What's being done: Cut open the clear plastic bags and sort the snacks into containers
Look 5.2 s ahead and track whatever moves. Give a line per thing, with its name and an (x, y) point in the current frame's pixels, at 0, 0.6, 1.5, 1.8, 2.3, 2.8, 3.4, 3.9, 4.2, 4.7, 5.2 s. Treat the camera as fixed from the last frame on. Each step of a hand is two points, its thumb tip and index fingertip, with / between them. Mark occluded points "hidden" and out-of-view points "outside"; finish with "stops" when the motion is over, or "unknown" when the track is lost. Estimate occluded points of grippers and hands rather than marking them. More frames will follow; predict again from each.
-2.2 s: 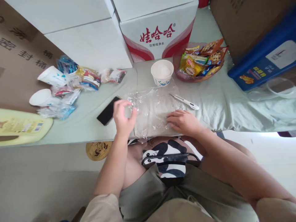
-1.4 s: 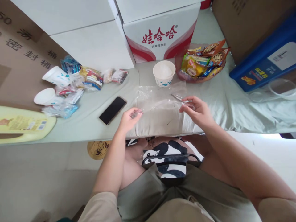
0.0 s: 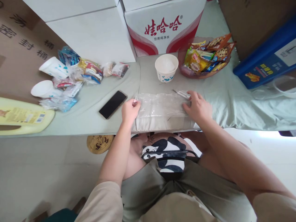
clear plastic bag: (161, 105) (160, 128) (170, 100) (163, 100) (162, 120) (162, 116) (162, 112) (165, 108) (166, 106) (164, 112) (171, 101)
left hand: (140, 102)/(139, 105) (153, 107)/(154, 100) (162, 104)/(163, 104) (159, 106)/(153, 104) (160, 106)/(158, 102) (153, 109)/(155, 102) (152, 100)/(149, 101) (157, 107)/(150, 94) (159, 108)/(157, 106) (151, 102)/(150, 108) (164, 107)/(159, 101)
right hand: (185, 103)/(185, 94) (170, 118)/(170, 103) (173, 100)/(176, 101) (175, 98)/(176, 100) (169, 107)/(170, 104) (173, 109)/(170, 103) (171, 107)/(172, 102) (174, 101)/(173, 100) (170, 106)/(174, 107) (180, 100)/(176, 108) (172, 104)/(178, 105)

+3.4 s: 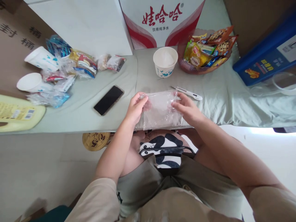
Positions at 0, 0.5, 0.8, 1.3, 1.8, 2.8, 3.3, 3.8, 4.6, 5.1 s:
clear plastic bag: (160, 108) (163, 104) (164, 102) (162, 108) (169, 97) (143, 87) hidden hidden hidden hidden
left hand: (149, 95)/(146, 97) (155, 103)/(148, 89) (157, 104)/(155, 102) (148, 97)/(147, 104) (162, 103)/(156, 97) (143, 86)/(137, 88) (167, 68)/(169, 67) (152, 41)/(152, 45) unknown
right hand: (169, 103)/(171, 98) (172, 97)/(172, 96) (168, 102)/(173, 103) (179, 96)/(174, 104) (171, 100)/(177, 101) (171, 92)/(172, 95) (172, 97)/(173, 98) (171, 98)/(172, 99) (161, 92)/(162, 92) (162, 96)/(163, 98)

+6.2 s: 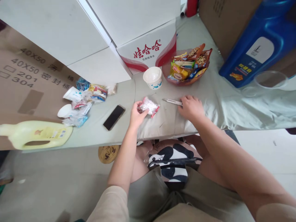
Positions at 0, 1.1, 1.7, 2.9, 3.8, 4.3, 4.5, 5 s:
clear plastic bag: (149, 107) (152, 109) (148, 107) (150, 112) (158, 110) (151, 110) (152, 114) (152, 115)
red and brown snack packet: (149, 107) (150, 109) (147, 107) (153, 115) (154, 112) (151, 111) (154, 116) (154, 116)
white utility knife: (177, 102) (165, 104) (180, 104) stops
left hand: (148, 110)/(142, 103) (151, 110)/(144, 100) (147, 110)/(138, 99) (147, 108)/(144, 105) (141, 110)/(138, 105) (137, 118)/(139, 119) (140, 123)/(140, 123) (137, 125)/(134, 130)
right hand: (180, 106)/(178, 102) (168, 108)/(167, 105) (185, 106)/(177, 102) (163, 116)/(151, 113) (175, 106)/(170, 104) (166, 113)/(165, 115) (172, 118)/(170, 118) (171, 117)/(174, 123)

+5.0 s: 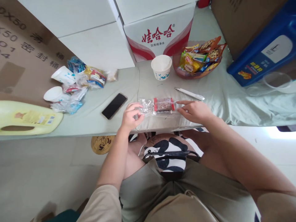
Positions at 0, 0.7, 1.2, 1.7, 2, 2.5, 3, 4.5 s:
clear plastic bag: (157, 106) (156, 109) (154, 115) (154, 115) (157, 112) (156, 112) (164, 106) (158, 102)
red and brown snack packet: (164, 105) (164, 105) (161, 107) (161, 110) (161, 109) (167, 104) (192, 83) (191, 69)
left hand: (143, 114)/(139, 119) (143, 118)/(142, 120) (144, 114)/(142, 108) (143, 99)/(145, 104) (153, 108)/(149, 107) (146, 103)/(143, 105) (147, 104)/(145, 104) (145, 100)/(143, 105)
right hand: (178, 109)/(180, 115) (171, 117)/(171, 120) (172, 114)/(171, 113) (163, 117)/(156, 107) (164, 115)/(157, 104) (167, 111)/(162, 98) (193, 84)/(193, 74) (177, 103)/(174, 102)

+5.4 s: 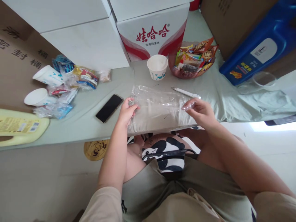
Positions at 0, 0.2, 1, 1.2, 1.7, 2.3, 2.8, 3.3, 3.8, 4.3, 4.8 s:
clear plastic bag: (158, 105) (156, 104) (164, 103) (160, 104) (159, 106) (161, 109) (167, 117) (163, 102) (163, 102) (163, 109) (162, 108)
left hand: (137, 106)/(135, 100) (129, 103)/(126, 100) (144, 115)/(143, 112) (137, 107)/(136, 110) (134, 103)/(134, 106) (140, 105)/(138, 100) (154, 109)/(155, 98) (157, 104)/(157, 98) (156, 101)/(155, 98) (157, 103)/(153, 106) (153, 107)/(150, 99)
right hand: (182, 108)/(184, 108) (182, 105)/(185, 105) (185, 103)/(188, 102) (187, 99)/(189, 99) (183, 98)/(182, 102) (184, 113)/(180, 97) (168, 114)/(171, 95) (169, 103)/(170, 105) (170, 101)/(169, 98) (172, 97)/(176, 103) (174, 98)/(173, 95)

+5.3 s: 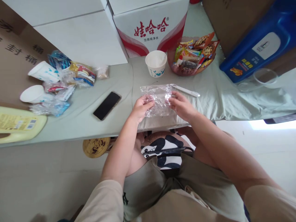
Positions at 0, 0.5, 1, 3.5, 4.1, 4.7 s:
clear plastic bag: (158, 101) (160, 100) (163, 97) hidden hidden hidden
small plastic-wrapped beige snack: (102, 72) (102, 72) (102, 72) (101, 69) (116, 69) (171, 90)
left hand: (156, 103)/(152, 99) (151, 101)/(150, 98) (147, 100)/(144, 95) (101, 75)/(97, 69) (114, 79)/(115, 71) (164, 96)/(156, 87)
right hand: (167, 99)/(168, 97) (170, 99)/(169, 96) (170, 99)/(174, 94) (156, 105)/(154, 105) (156, 104)/(154, 104) (172, 93)/(172, 90)

